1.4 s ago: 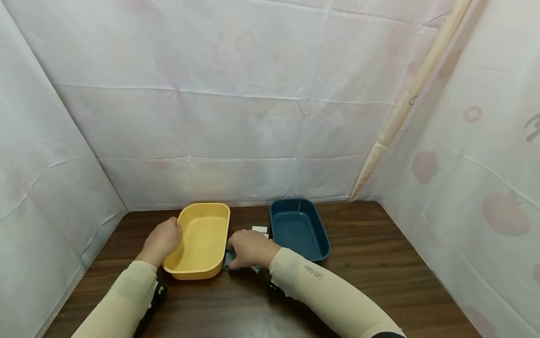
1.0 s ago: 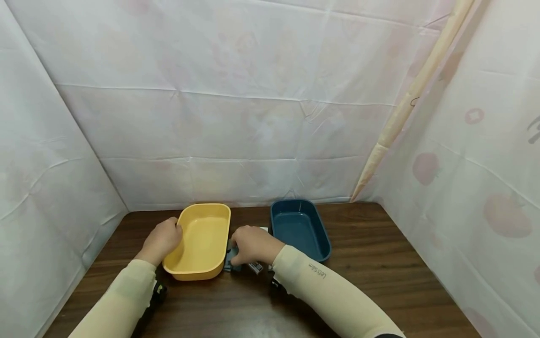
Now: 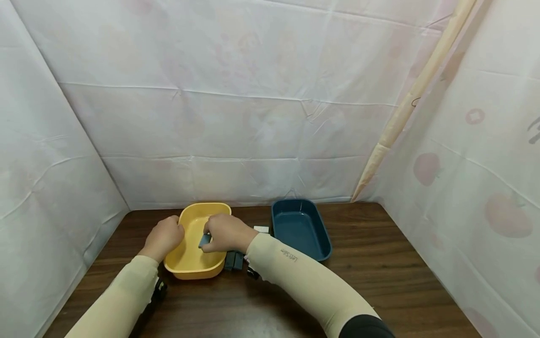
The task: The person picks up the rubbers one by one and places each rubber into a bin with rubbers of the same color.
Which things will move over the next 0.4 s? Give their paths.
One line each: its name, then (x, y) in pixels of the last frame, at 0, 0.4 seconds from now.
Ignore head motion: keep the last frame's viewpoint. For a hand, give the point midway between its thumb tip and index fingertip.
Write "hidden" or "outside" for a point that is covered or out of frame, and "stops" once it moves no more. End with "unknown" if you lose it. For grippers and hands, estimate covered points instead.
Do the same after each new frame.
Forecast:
gray-blue rubber: (204, 241) (196, 250)
right hand: (204, 248) (193, 256)

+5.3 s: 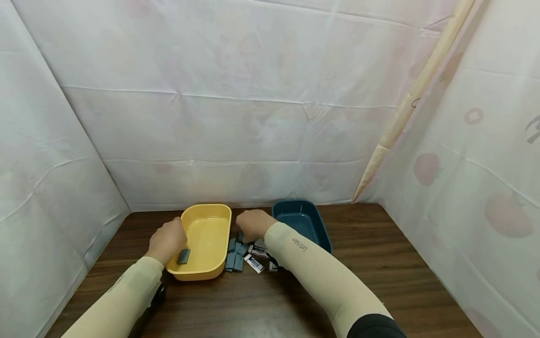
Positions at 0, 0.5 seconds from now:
gray-blue rubber: (240, 237) (234, 220)
right hand: (242, 239) (234, 226)

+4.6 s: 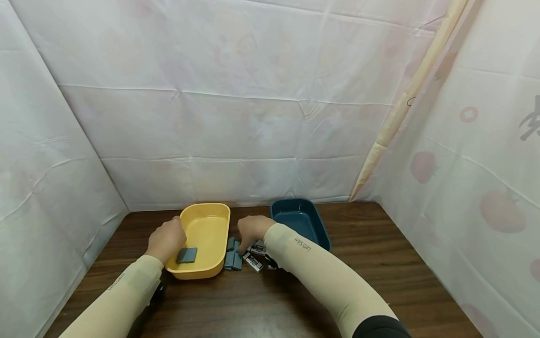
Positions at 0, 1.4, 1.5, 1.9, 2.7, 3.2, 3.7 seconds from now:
gray-blue rubber: (240, 248) (239, 245) (239, 245) (235, 237) (202, 248) (198, 254) (198, 253)
right hand: (239, 250) (241, 247) (241, 247) (236, 235) (204, 252) (200, 259) (201, 259)

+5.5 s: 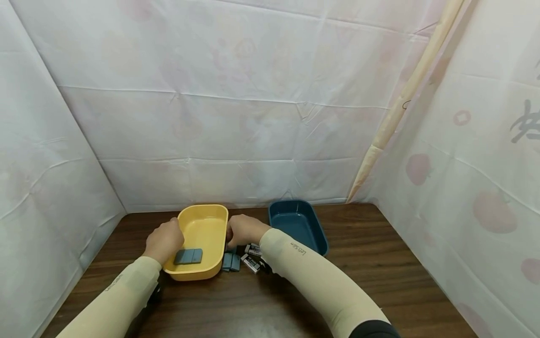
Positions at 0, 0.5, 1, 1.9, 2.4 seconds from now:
gray-blue rubber: (230, 246) (228, 245) (230, 239) (205, 248) (204, 255)
right hand: (227, 250) (228, 251) (232, 241) (206, 251) (207, 256)

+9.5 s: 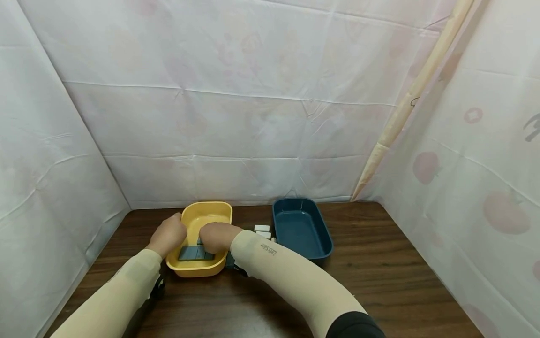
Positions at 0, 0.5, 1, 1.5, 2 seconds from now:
gray-blue rubber: (200, 240) (190, 240) stops
right hand: (205, 247) (191, 251) (191, 247) (189, 248) (192, 244)

